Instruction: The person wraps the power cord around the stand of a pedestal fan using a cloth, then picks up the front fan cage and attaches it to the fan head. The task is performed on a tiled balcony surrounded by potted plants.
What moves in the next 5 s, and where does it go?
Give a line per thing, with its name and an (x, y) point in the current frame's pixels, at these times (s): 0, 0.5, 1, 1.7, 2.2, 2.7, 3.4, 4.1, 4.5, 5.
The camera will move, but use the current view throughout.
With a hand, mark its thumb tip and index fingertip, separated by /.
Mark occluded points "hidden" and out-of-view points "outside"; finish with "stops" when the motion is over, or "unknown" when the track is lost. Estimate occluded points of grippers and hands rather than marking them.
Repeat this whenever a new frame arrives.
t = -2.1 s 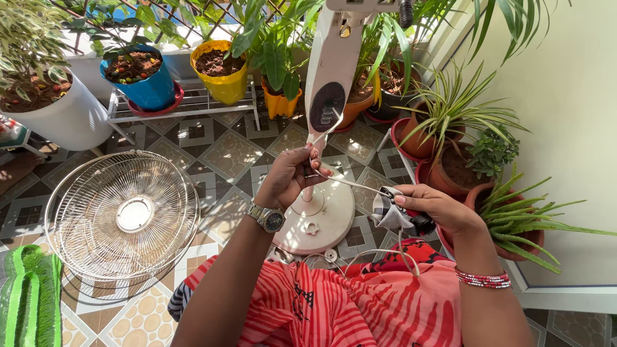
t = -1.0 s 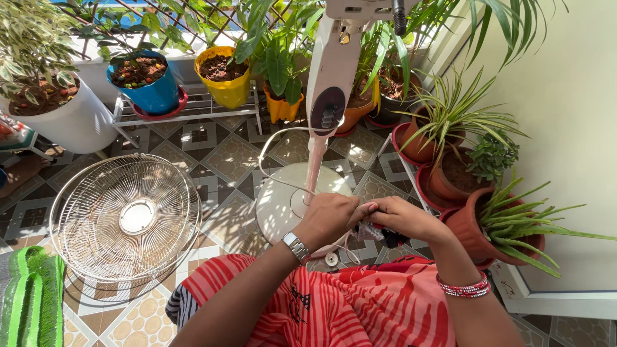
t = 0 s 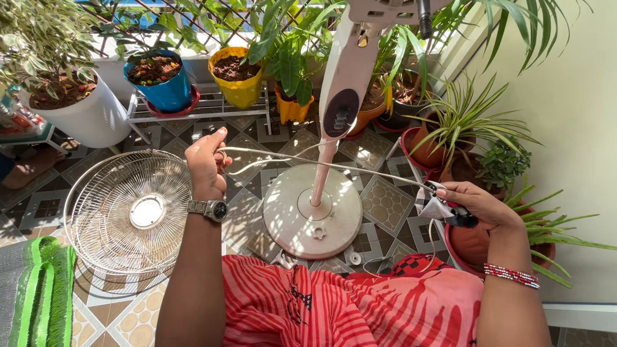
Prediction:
white power cord: (333, 165) (337, 205) (302, 193) (346, 192) (344, 189) (348, 194) (351, 195) (346, 169) (345, 163) (351, 218)
black, white and red patterned cloth: (440, 207) (384, 220) (365, 229) (388, 213) (402, 206) (376, 217) (375, 214) (405, 192) (402, 194) (357, 184)
left hand: (221, 127)/(219, 142) (333, 177)/(332, 174) (362, 213)/(342, 219) (320, 186)/(315, 183) (305, 184)/(296, 187) (353, 220)/(342, 218) (346, 199)/(336, 204) (297, 166)/(295, 172) (303, 171)/(300, 179) (347, 177)/(346, 186)
right hand: (440, 192)/(427, 197) (377, 209)/(380, 214) (358, 217)/(362, 218) (381, 198)/(381, 208) (399, 192)/(387, 197) (369, 202)/(370, 215) (371, 199)/(362, 205) (409, 180)/(399, 186) (404, 185)/(398, 186) (360, 181)/(355, 179)

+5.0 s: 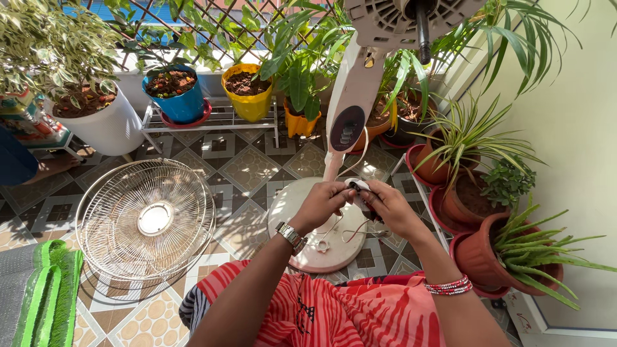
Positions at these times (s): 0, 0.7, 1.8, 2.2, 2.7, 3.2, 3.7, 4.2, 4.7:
white power cord: (355, 231) (347, 166) (352, 178) (333, 234) (344, 162) (335, 159) (331, 157) (337, 224) (336, 218)
black, white and red patterned cloth: (362, 198) (402, 181) (445, 188) (369, 192) (391, 179) (410, 181) (404, 185) (363, 180) (356, 209)
left hand: (352, 191)/(351, 200) (299, 159)/(300, 177) (266, 170)/(260, 175) (358, 192)/(350, 199) (309, 165)/(305, 183) (271, 153)/(272, 174) (276, 158)/(275, 177) (337, 191)/(328, 201) (343, 193)/(338, 201)
right hand: (364, 195)/(359, 193) (405, 177)/(398, 174) (449, 184)/(442, 181) (372, 190)/(372, 186) (394, 174)/(386, 171) (413, 176)/(405, 173) (417, 175)/(409, 173) (374, 179)/(365, 169) (351, 193)/(349, 194)

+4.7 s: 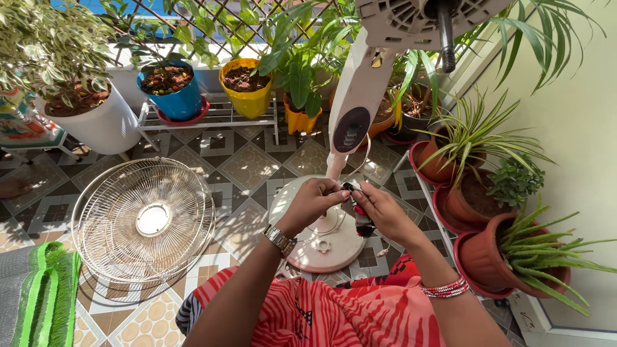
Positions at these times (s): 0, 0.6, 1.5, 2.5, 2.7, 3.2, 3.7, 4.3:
white power cord: (339, 220) (362, 168) (358, 201) (346, 166) (349, 180) (335, 218) (350, 185) (351, 174)
black, white and red patterned cloth: (361, 210) (416, 198) (391, 179) (410, 185) (413, 181) (348, 203) (369, 194) (386, 195)
left hand: (347, 194)/(342, 202) (312, 156)/(314, 169) (341, 186)/(340, 196) (293, 159)/(296, 172) (313, 174)/(314, 186) (335, 184)/(337, 197) (339, 189)/(337, 203) (325, 179)/(326, 193)
right hand: (355, 195)/(353, 195) (418, 183)/(411, 186) (404, 169)/(391, 170) (415, 171)/(406, 175) (422, 168)/(418, 172) (344, 183)/(343, 191) (368, 177)/(367, 186) (380, 165)/(384, 187)

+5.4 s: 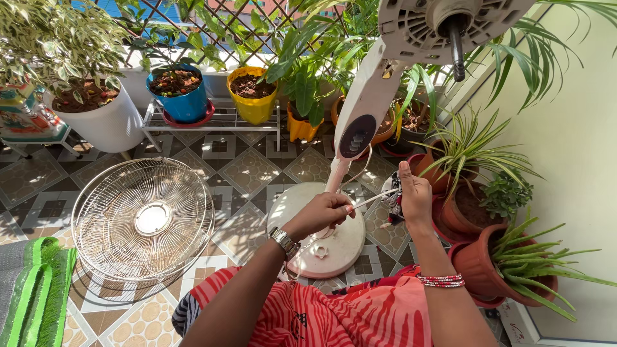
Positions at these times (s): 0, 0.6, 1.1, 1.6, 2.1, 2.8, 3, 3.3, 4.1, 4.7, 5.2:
white power cord: (374, 198) (365, 206) (360, 175) (368, 199) (375, 197) (371, 207) (376, 203) (371, 208) (383, 207) (385, 216) (397, 211)
black, white and red patterned cloth: (395, 198) (374, 210) (356, 200) (385, 205) (392, 200) (369, 199) (385, 200) (372, 204) (392, 203) (389, 203) (415, 195)
left hand: (351, 208)/(350, 218) (355, 207)/(354, 215) (357, 208)/(354, 218) (353, 203)/(353, 216) (357, 205)/(359, 217) (367, 208)/(367, 225) (365, 207)/(366, 225) (365, 206)/(365, 225) (370, 218)/(374, 233) (375, 230)/(381, 236) (375, 221)/(377, 236)
right hand: (406, 164)/(409, 196) (370, 177)/(376, 202) (358, 185)/(366, 206) (385, 174)/(393, 200) (391, 168)/(401, 196) (371, 180)/(381, 203) (384, 171)/(393, 197) (373, 179)/(382, 200) (390, 172)/(397, 199) (393, 174)/(401, 199) (426, 165)/(425, 196)

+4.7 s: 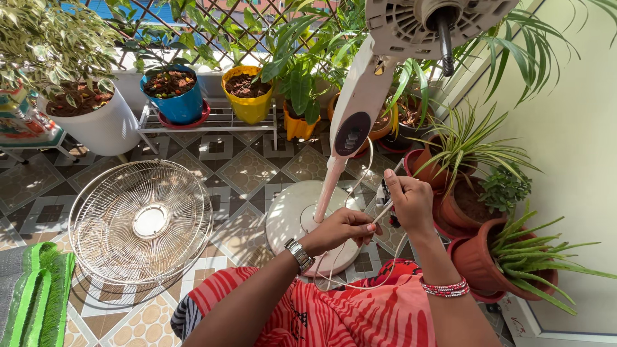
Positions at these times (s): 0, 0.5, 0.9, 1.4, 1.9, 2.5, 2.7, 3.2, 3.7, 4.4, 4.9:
white power cord: (383, 213) (395, 208) (378, 208) (337, 250) (370, 219) (371, 236) (382, 202) (379, 209) (365, 180) (379, 206) (369, 232)
black, white and red patterned cloth: (387, 200) (412, 192) (378, 198) (361, 199) (372, 199) (365, 200) (396, 190) (387, 192) (363, 200) (382, 197) (373, 204)
left hand: (374, 227)/(379, 234) (373, 219)/(376, 233) (371, 210)/(376, 226) (365, 209)/(369, 225) (368, 216)/(370, 233) (365, 211)/(370, 226) (364, 209)/(366, 228) (366, 216)/(367, 231) (365, 209)/(364, 225) (371, 214)/(368, 223) (373, 218)/(372, 223)
right hand: (390, 171)/(399, 196) (422, 162)/(423, 192) (384, 178)/(390, 197) (364, 186)/(372, 203) (376, 179)/(381, 195) (372, 184)/(378, 202) (397, 167)/(401, 191) (391, 175)/(396, 197) (367, 189)/(377, 209) (388, 181)/(393, 204) (377, 190)/(387, 209)

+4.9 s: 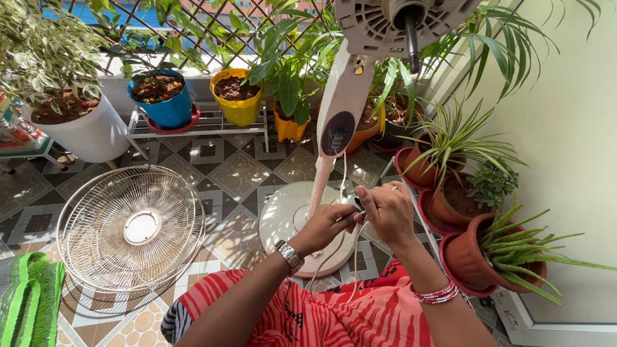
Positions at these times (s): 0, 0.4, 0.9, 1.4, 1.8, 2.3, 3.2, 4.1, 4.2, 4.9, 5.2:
white power cord: (355, 231) (376, 207) (374, 210) (355, 200) (345, 199) (308, 228) (323, 218) (332, 216) (333, 221) (352, 192) (346, 197)
black, white and red patterned cloth: (358, 203) (391, 206) (401, 208) (375, 202) (363, 205) (325, 261) (352, 204) (381, 185) (375, 189) (359, 240) (362, 253)
left hand: (359, 218)/(358, 222) (359, 216)/(358, 211) (350, 210)/(347, 205) (333, 201)/(333, 192) (322, 203)/(324, 196) (322, 204)/(324, 206) (297, 221)/(300, 226) (271, 218)/(270, 216) (281, 224)/(282, 224) (333, 171)/(352, 178) (333, 161)/(350, 157)
right hand: (361, 190)/(372, 208) (401, 174)/(403, 203) (421, 172)/(401, 193) (384, 179)/(388, 198) (361, 179)/(373, 203) (314, 242)/(325, 251) (359, 181)/(353, 185) (388, 164)/(378, 164) (382, 168)/(372, 167) (353, 227)/(345, 228) (357, 247)/(353, 249)

